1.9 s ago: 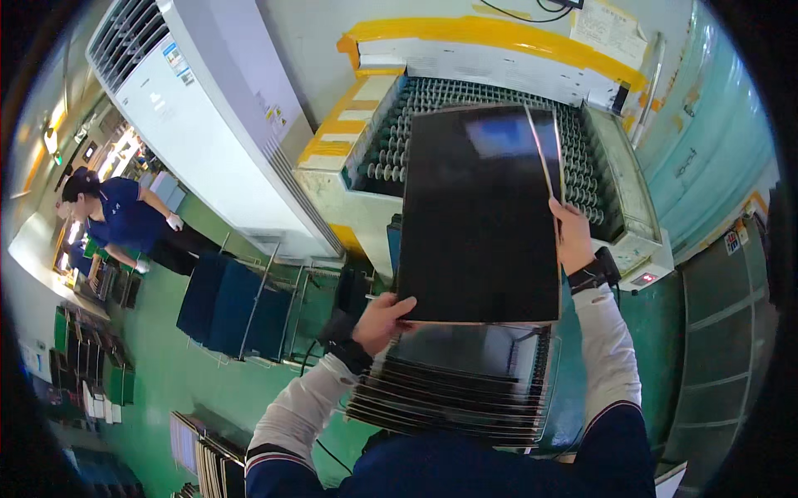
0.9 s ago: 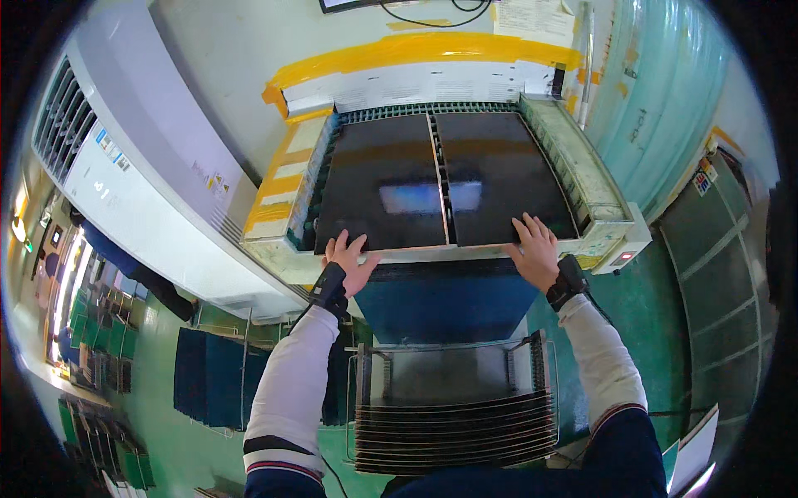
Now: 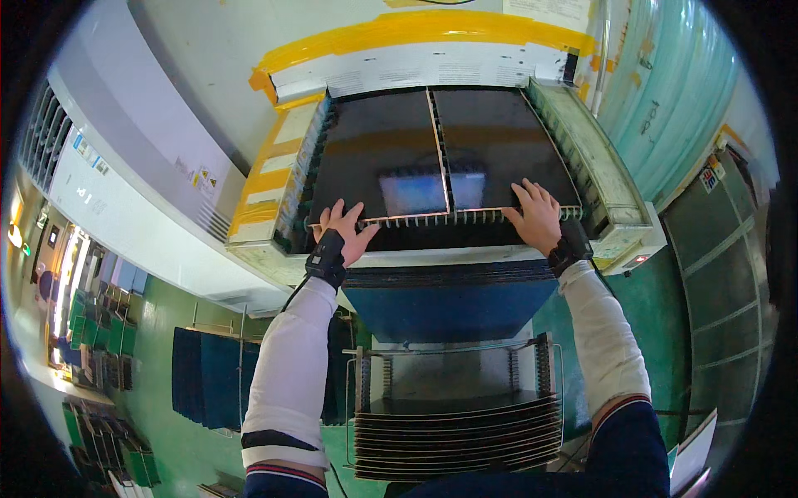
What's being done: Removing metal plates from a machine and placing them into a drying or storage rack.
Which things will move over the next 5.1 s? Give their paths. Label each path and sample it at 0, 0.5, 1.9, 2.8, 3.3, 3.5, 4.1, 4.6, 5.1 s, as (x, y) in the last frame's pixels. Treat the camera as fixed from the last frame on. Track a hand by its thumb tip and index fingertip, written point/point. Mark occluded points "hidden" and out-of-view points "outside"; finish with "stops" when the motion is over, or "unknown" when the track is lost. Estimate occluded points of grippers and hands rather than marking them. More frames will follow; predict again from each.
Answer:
black copper-edged plate: (380, 149) (385, 120) stops
black copper-edged plate: (499, 146) (491, 119) stops
black copper-edged plate: hidden hidden (423, 428) (444, 305) (438, 329) (444, 323) (425, 313) (393, 279) (386, 254)
black copper-edged plate: hidden hidden (423, 420) (519, 227) (517, 268) (516, 282) (529, 290) (521, 250) (521, 232)
left hand: (375, 230)/(358, 205) (371, 241)/(360, 221) (366, 435)/(361, 428) (388, 383)/(388, 369) (374, 399)/(377, 385) (369, 388)/(373, 376) (341, 367)/(346, 359) (321, 348)/(326, 333) (309, 320)/(315, 300)
right hand: (507, 211)/(517, 185) (499, 222)/(505, 199) (482, 412)/(480, 410) (530, 301)/(531, 308) (522, 315)/(514, 327) (524, 340)/(518, 352) (573, 333)/(555, 332) (593, 326)/(581, 320) (584, 301)/(578, 304)

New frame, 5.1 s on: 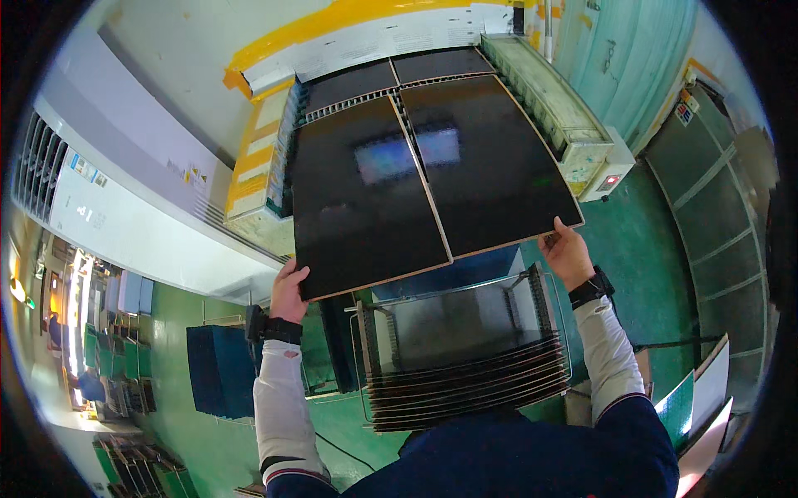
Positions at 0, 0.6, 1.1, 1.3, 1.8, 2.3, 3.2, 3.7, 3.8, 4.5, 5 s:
black copper-edged plate: (365, 195) (365, 179) (366, 173) (364, 170) (361, 164) stops
black copper-edged plate: (486, 162) (483, 150) (481, 143) (478, 145) (471, 150) stops
left hand: (307, 269)/(310, 251) (308, 251)/(311, 235) (308, 243)/(312, 229) (306, 245)/(308, 234) (314, 274)/(313, 271) (398, 335)/(395, 323) (479, 385)/(481, 378) (505, 440)/(531, 405) (503, 441)/(528, 406) (504, 429)/(525, 393) (448, 444)/(459, 426)
right hand: (559, 218)/(555, 221) (556, 207)/(551, 209) (551, 199)/(546, 202) (549, 195)/(544, 200) (523, 223)/(514, 231) (463, 299)/(459, 303) (461, 375)/(464, 369) (441, 388)/(446, 383) (440, 390)/(444, 385) (439, 404)/(443, 399) (566, 419)/(572, 413)

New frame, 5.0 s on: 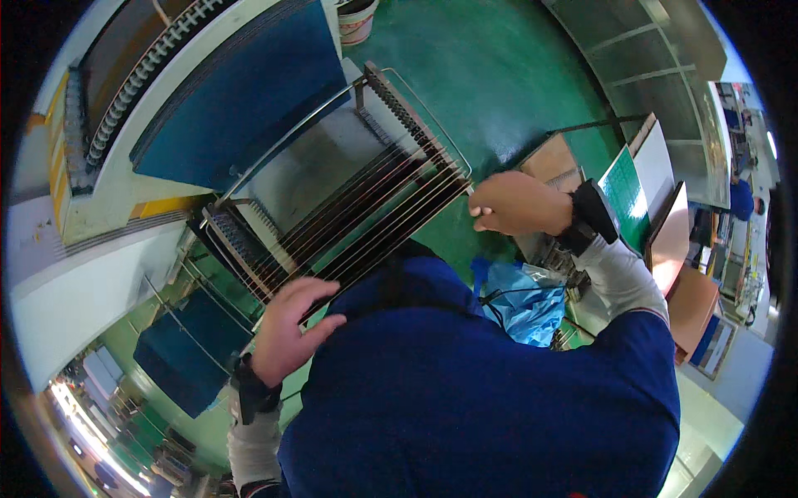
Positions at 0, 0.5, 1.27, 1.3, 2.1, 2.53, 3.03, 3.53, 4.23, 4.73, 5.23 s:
black copper-edged plate: hidden hidden hidden hidden hidden (323, 215) (309, 220) (196, 89) (181, 95) (123, 98) (110, 104)
black copper-edged plate: hidden hidden hidden hidden hidden (305, 212) (284, 222) outside outside (240, 35) outside
left hand: (335, 317)/(333, 289) (336, 325)/(345, 313) (333, 331)/(334, 317) (331, 331)/(333, 318) (327, 287)/(327, 279) (334, 283)/(334, 278) (326, 268)/(328, 264) (269, 226)/(273, 218) (199, 232)/(199, 230) (139, 241)/(136, 240) (128, 237)/(127, 235)
right hand: (481, 222)/(486, 212) (478, 247)/(478, 241) (410, 272)/(381, 271) (413, 271)/(385, 268) (330, 195)/(326, 184) (335, 189)/(338, 181) (328, 187)/(328, 186) (241, 20)/(247, 20) (255, 19)/(247, 33) (316, 138)/(292, 123) (330, 6)/(321, 5)

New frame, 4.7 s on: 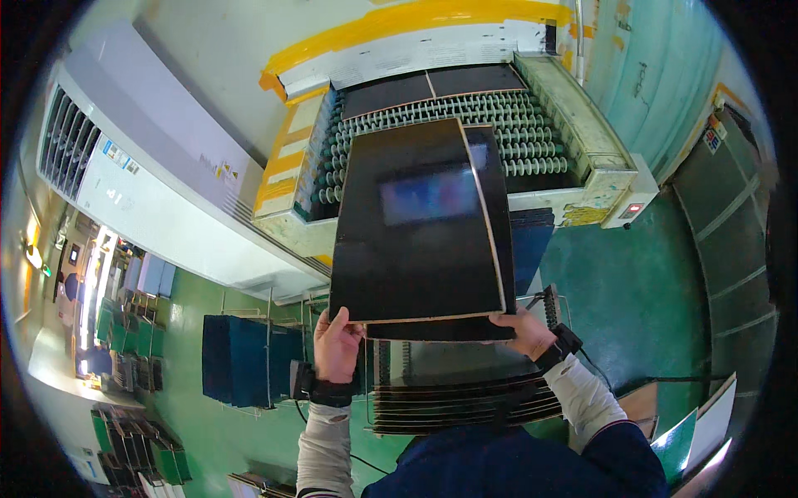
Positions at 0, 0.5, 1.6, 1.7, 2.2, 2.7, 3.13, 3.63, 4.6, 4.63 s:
black copper-edged plate: (415, 222) (387, 196) (391, 167) (391, 165) (392, 180) (392, 180) (392, 180) (392, 180) hidden hidden
black copper-edged plate: (496, 224) (501, 186) (507, 154) (507, 151) (517, 152) hidden hidden hidden hidden hidden
left hand: (344, 310)/(342, 307) (324, 287)/(323, 285) (331, 248)/(331, 247) (332, 245)/(332, 245) (333, 245)/(337, 245) (420, 374)/(425, 374) (480, 446)/(486, 439) (489, 460)/(496, 443) (468, 440)/(473, 431) (466, 438)/(472, 428)
right hand: (500, 334)/(492, 314) (562, 246)/(554, 235) (575, 205)/(571, 209) (574, 202)/(569, 206) (578, 208)/(572, 214) (506, 427)/(497, 420) (533, 423)/(537, 420) (524, 389)/(521, 392) (538, 429)/(527, 424) (539, 427)/(527, 422)

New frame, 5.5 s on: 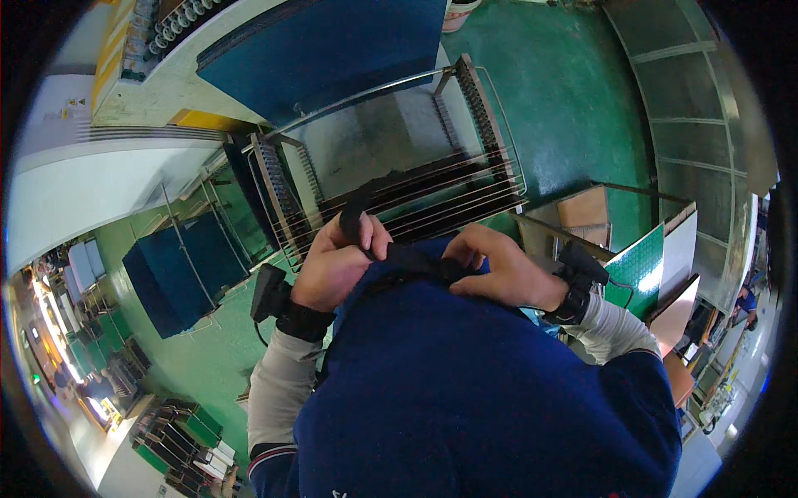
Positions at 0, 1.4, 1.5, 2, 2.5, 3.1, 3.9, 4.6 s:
left hand: (370, 262)/(363, 241) (445, 250)/(449, 232) (446, 233)/(455, 224) (493, 251)/(490, 252) (487, 241)/(491, 238) (456, 270)/(469, 249) (460, 271)/(475, 249) (451, 284)/(471, 247)
right hand: (455, 291)/(451, 259) (459, 275)/(458, 253) (460, 272)/(457, 252) (555, 211)/(514, 204) (526, 275)/(514, 271) (491, 285)/(492, 272) (498, 277)/(484, 254) (473, 203)/(470, 194)

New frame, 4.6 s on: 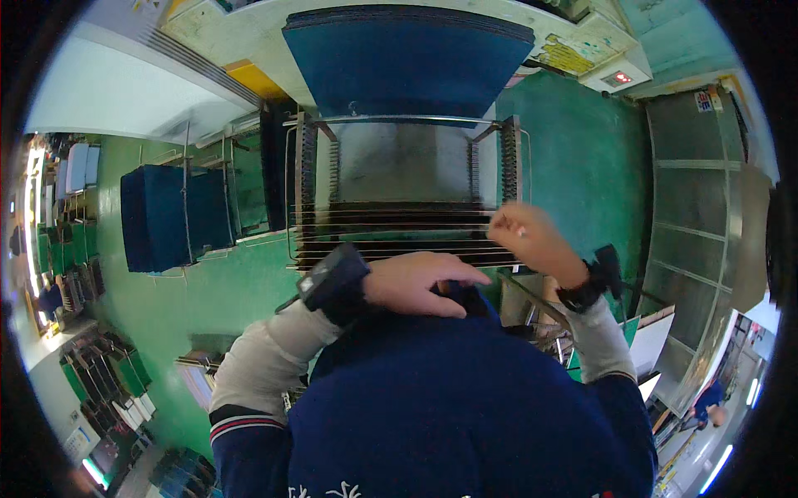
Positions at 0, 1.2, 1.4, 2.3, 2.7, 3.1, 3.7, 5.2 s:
black copper-edged plate: hidden (372, 212) (395, 191) outside outside outside outside outside
black copper-edged plate: hidden (365, 201) (385, 174) outside outside outside outside outside
left hand: (453, 310)/(478, 284) (337, 261)/(336, 258) (345, 242)/(343, 237) (277, 60)/(290, 56) (254, 20)/(267, 19) (249, 4)/(250, 5) (324, 6)/outside outside
right hand: (489, 247)/(488, 238) (440, 209)/(444, 208) (452, 192)/(457, 190) outside outside (495, 18)/outside (487, 9)/outside (357, 45)/(355, 33)

